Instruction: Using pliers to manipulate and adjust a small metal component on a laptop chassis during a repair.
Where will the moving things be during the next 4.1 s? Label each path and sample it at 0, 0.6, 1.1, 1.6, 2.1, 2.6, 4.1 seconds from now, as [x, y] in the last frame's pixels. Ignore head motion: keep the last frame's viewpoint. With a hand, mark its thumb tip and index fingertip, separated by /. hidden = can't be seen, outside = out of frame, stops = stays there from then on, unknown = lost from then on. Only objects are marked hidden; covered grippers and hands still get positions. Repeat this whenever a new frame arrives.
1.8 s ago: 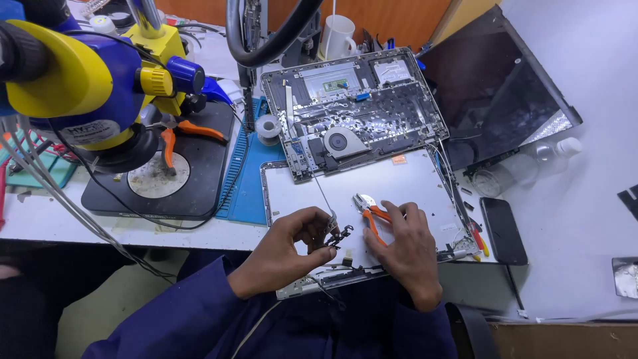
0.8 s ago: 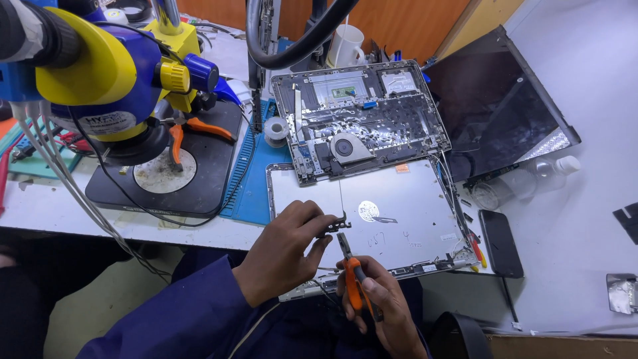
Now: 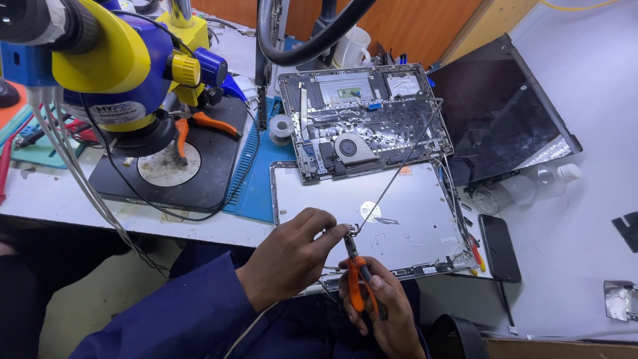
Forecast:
orange and grey handled pliers: [356, 265] [354, 266] [352, 269] [351, 278] [349, 275] [354, 278] [359, 280]
metal laptop hinge with long thin rail: [350, 230] [348, 230] [348, 237] [345, 254] [346, 258] [343, 259] [349, 263]
left hand: [320, 239]/[346, 227] [340, 246]/[344, 232] [340, 234]/[346, 216] [342, 236]/[339, 245] [344, 240]/[337, 250] [340, 242]/[335, 247] [344, 249]/[335, 251]
right hand: [372, 272]/[339, 262] [359, 279]/[341, 262] [348, 293]/[347, 263] [341, 301]/[348, 265] [333, 300]/[347, 265] [346, 298]/[356, 256] [351, 285]/[358, 270]

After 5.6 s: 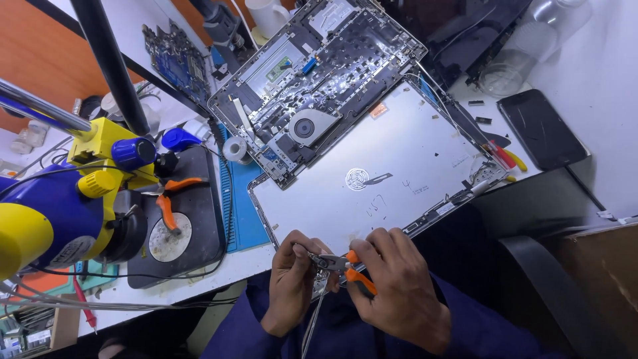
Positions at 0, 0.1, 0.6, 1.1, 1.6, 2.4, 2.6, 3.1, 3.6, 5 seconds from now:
orange and grey handled pliers: [349, 267] [348, 267] [350, 266] [350, 267] [352, 265] [351, 264] [352, 264] [350, 264] [350, 263] [359, 260]
left hand: [301, 248]/[318, 254] [299, 247]/[317, 254] [300, 247]/[319, 254] [300, 248]/[321, 255] [301, 247]/[321, 254] [302, 245]/[324, 253] [303, 245]/[323, 253] [299, 242]/[319, 251] [299, 246]/[320, 251] [307, 237]/[304, 261]

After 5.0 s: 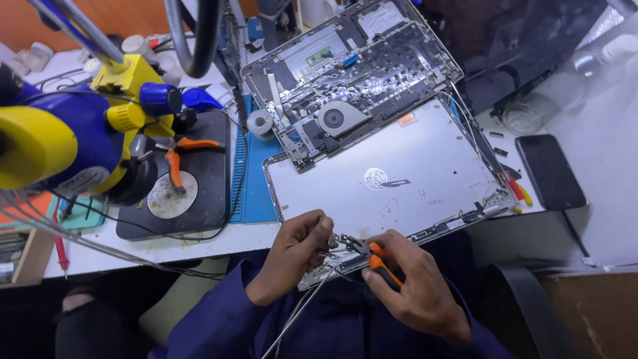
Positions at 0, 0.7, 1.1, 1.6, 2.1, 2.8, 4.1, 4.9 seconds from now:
orange and grey handled pliers: [373, 254] [351, 269] [349, 257] [351, 253] [358, 252] [360, 249] [370, 249] [370, 249]
metal laptop hinge with long thin rail: [334, 244] [331, 246] [329, 225] [326, 231] [333, 236] [334, 234] [338, 241] [340, 241]
left hand: [330, 221]/[320, 244] [335, 218]/[311, 239] [340, 193]/[317, 216] [335, 198]/[312, 222] [336, 207]/[330, 227] [335, 210]/[321, 226] [339, 222]/[326, 233] [341, 223]/[333, 231]
right hand: [364, 270]/[366, 254] [347, 281]/[340, 281] [345, 263]/[330, 266] [346, 265]/[336, 265] [346, 262]/[348, 259] [348, 260]/[353, 249] [355, 256]/[371, 257] [357, 255]/[372, 256]

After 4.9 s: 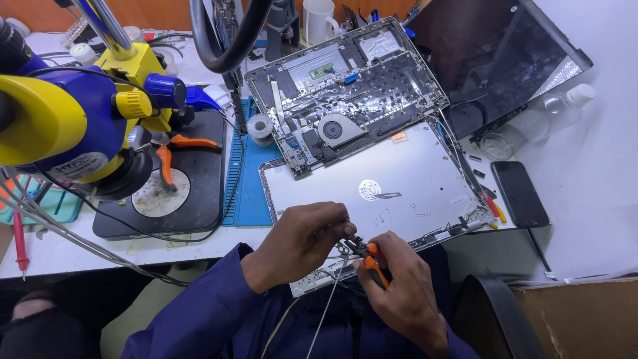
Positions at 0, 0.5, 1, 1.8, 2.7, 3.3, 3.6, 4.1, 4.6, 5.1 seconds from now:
metal laptop hinge with long thin rail: [349, 244] [348, 245] [348, 245] [348, 227] [345, 242] stops
left hand: [352, 227]/[341, 235] [350, 227]/[341, 234] [351, 227]/[341, 236] [343, 204]/[339, 219] [340, 221]/[337, 229] [338, 224]/[334, 226] stops
right hand: [357, 262]/[371, 264] [357, 262]/[372, 263] [355, 263]/[371, 265] [355, 270]/[364, 261] [356, 284]/[366, 263] [351, 278]/[364, 257] [356, 271]/[369, 253] stops

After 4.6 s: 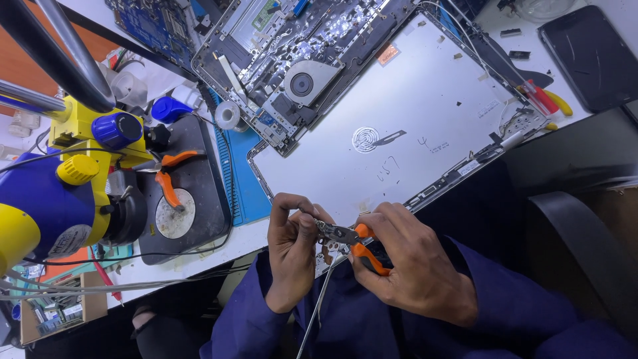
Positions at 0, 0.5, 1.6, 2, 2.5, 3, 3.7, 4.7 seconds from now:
orange and grey handled pliers: [359, 240] [359, 240] [358, 241] [359, 239] [369, 238] stops
left hand: [307, 217]/[312, 214] [309, 218]/[312, 215] [308, 214]/[323, 219] [311, 215]/[327, 221] [320, 220]/[333, 225] stops
right hand: [351, 254]/[357, 228] [354, 250]/[359, 230] [352, 253]/[360, 228] [357, 248]/[361, 227] [369, 243]/[370, 223] [371, 236]/[377, 229] [372, 234]/[377, 225] [370, 232]/[375, 223]

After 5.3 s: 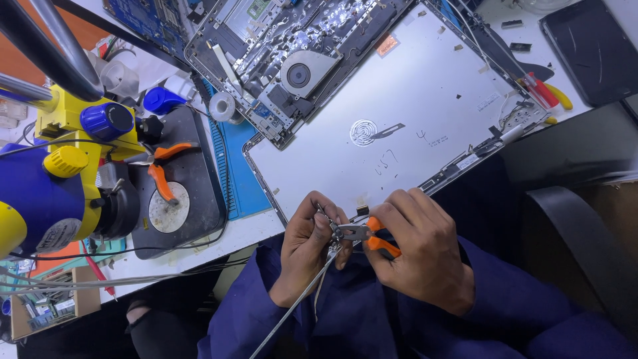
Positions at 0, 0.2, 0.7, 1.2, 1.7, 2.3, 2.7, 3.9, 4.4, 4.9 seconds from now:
orange and grey handled pliers: [371, 234] [371, 235] [373, 234] [374, 235] [374, 236] [376, 234] [377, 234] [375, 236] [376, 238] [357, 254]
metal laptop hinge with long thin rail: [334, 234] [334, 235] [336, 234] [338, 235] [338, 235] [340, 235] [341, 234] [340, 239] [316, 237] [316, 235]
left hand: [323, 215]/[336, 220] [322, 215]/[335, 219] [325, 214]/[336, 220] [327, 220]/[334, 219] [323, 217]/[340, 225] [324, 222]/[339, 223] [327, 219]/[347, 225] [318, 218]/[341, 231] [303, 219]/[326, 248] [302, 215]/[324, 238]
right hand: [370, 231]/[377, 223] [370, 232]/[376, 222] [376, 228]/[376, 220] [376, 228]/[379, 223] [368, 228]/[379, 226] [373, 226]/[382, 225] [382, 228]/[383, 224] [378, 239]/[381, 234] [358, 248]/[370, 235] [338, 267]/[347, 246]

